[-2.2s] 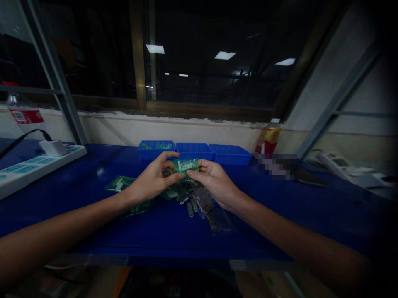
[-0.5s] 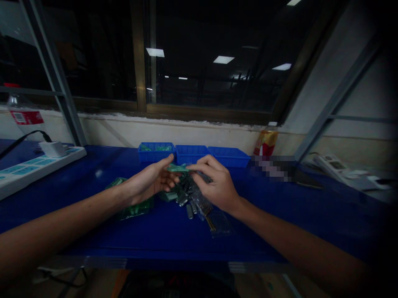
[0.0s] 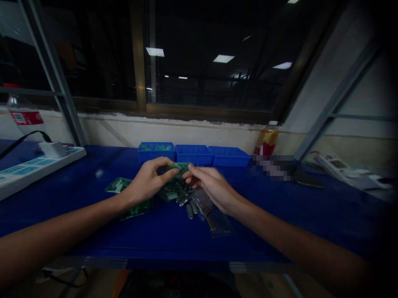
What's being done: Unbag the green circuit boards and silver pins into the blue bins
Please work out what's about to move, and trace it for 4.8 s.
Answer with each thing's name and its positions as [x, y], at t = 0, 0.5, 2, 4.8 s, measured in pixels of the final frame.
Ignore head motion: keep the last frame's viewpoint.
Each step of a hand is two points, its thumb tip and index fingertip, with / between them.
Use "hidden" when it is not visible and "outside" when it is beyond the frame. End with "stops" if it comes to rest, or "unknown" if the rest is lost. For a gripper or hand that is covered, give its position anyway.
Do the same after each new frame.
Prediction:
left hand: [179, 170]/[178, 173] [174, 177]/[188, 170] [180, 165]/[182, 176] [145, 174]/[150, 167]
right hand: [189, 165]/[183, 177] [191, 170]/[188, 173] [191, 175]/[178, 169] unknown

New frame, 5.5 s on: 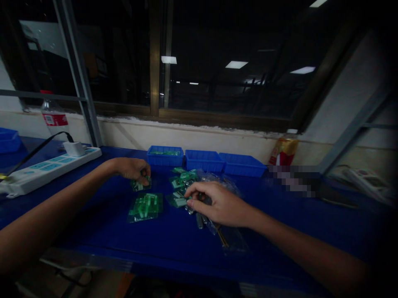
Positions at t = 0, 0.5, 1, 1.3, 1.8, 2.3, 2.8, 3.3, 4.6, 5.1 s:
green plastic bag of small circuit boards: [141, 184] [190, 169] [192, 163] [192, 165] [190, 165] [184, 172] [186, 169] [186, 173] [187, 176] [187, 173]
left hand: [146, 185]/[148, 180] [195, 173]/[187, 171] [189, 163]/[190, 168] [188, 167]/[185, 159] [184, 167]/[183, 163] [186, 166]/[183, 175] [184, 169]/[182, 167] [186, 172]/[189, 172] [184, 170]/[183, 173] [186, 174]/[183, 174]
right hand: [189, 200]/[186, 200] [192, 179]/[194, 175] [202, 175]/[204, 175] [204, 177]/[199, 177] [191, 174]/[194, 172] [201, 177]/[190, 174] [195, 173]/[197, 167] [193, 176]/[195, 173] [192, 178]/[192, 175] [193, 181]/[191, 177]

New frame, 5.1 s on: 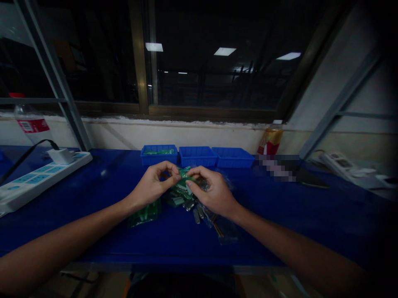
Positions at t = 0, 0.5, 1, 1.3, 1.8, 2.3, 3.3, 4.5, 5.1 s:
green plastic bag of small circuit boards: [183, 176] [184, 176] [184, 177] [183, 176] [178, 174] [165, 149] [157, 148] stops
green plastic bag of small circuit boards: [146, 213] [146, 213] [146, 213] [146, 213] [146, 213] [146, 213] [146, 213] [167, 174] [167, 174]
left hand: [182, 176]/[178, 175] [182, 175]/[180, 171] [181, 176]/[180, 178] [179, 175]/[178, 176] [175, 162]/[179, 170] [165, 146]/[165, 144] [162, 150]/[160, 143] [166, 173]/[166, 174] [166, 175]/[165, 174]
right hand: [188, 182]/[186, 177] [190, 182]/[187, 178] [190, 184]/[185, 178] [190, 181]/[186, 177] [194, 179]/[183, 178] [191, 178]/[184, 171] [147, 214]/[145, 187] [173, 171]/[173, 172] [173, 175]/[175, 179]

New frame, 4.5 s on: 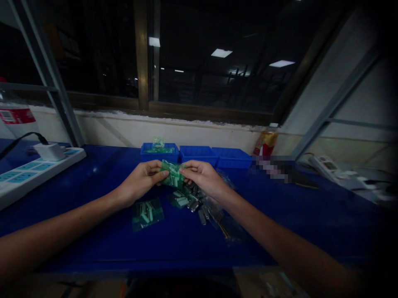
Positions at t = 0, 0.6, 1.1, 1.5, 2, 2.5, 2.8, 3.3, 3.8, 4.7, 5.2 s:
green plastic bag of small circuit boards: [172, 174] [172, 174] [173, 177] [173, 177] [175, 174] [173, 174] [171, 167] [173, 171] [161, 154] [158, 147] [158, 147]
green plastic bag of small circuit boards: [147, 214] [147, 214] [147, 214] [147, 214] [147, 214] [147, 214] [147, 214] [147, 214] [147, 214] [147, 214] [169, 180]
left hand: [172, 173]/[171, 174] [172, 175]/[169, 174] [168, 181]/[172, 176] [163, 183]/[175, 177] [164, 174]/[167, 172] [164, 167]/[165, 174] [164, 171]/[164, 173] [169, 169]/[170, 177] [158, 155]/[156, 157] [159, 166]/[159, 165] [166, 164]/[167, 174]
right hand: [179, 172]/[178, 172] [178, 175]/[181, 179] [180, 179]/[183, 184] [181, 180]/[183, 184] [184, 175]/[187, 181] [186, 177]/[175, 176] [183, 172]/[176, 175] [180, 174]/[174, 177] [182, 177]/[173, 165] [153, 224]/[147, 197] [181, 183]/[173, 182]

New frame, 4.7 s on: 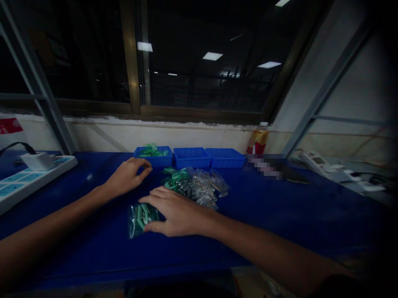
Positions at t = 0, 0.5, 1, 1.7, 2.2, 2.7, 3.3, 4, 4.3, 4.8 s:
green plastic bag of small circuit boards: [142, 219] [162, 182] [159, 172] [164, 176] stops
left hand: [151, 169]/[152, 168] [158, 167]/[160, 177] [157, 172]/[155, 165] [158, 175]/[161, 169] [158, 175]/[157, 166] [158, 171]/[160, 168] [158, 175]/[158, 174] [161, 180]/[161, 177] stops
right hand: [145, 229]/[139, 201] [173, 185]/[165, 185] [168, 179]/[169, 172] [172, 174]/[173, 176] [172, 177]/[174, 181] [175, 173]/[180, 176] [174, 175]/[175, 176] [173, 177]/[175, 172] stops

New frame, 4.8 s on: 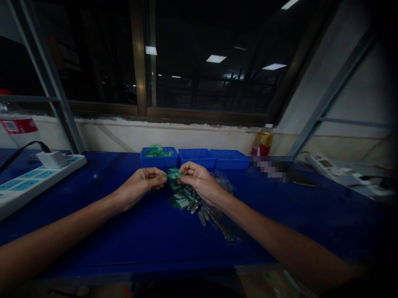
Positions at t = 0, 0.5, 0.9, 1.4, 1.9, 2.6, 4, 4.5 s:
green plastic bag of small circuit boards: [173, 175] [172, 177] [170, 176] [170, 174] [171, 173] [167, 175] [154, 144] [157, 149]
left hand: [168, 179]/[168, 178] [166, 172]/[166, 179] [166, 177]/[164, 168] [165, 176]/[164, 171] [165, 175]/[165, 171] [163, 169]/[161, 164] [149, 144]/[147, 144] [155, 145]/[158, 145]
right hand: [178, 179]/[180, 172] [179, 182]/[182, 176] [180, 181]/[179, 176] [181, 174]/[180, 163] [181, 174]/[177, 176] [180, 175]/[172, 169] [188, 180]/[182, 176] [188, 181]/[182, 178]

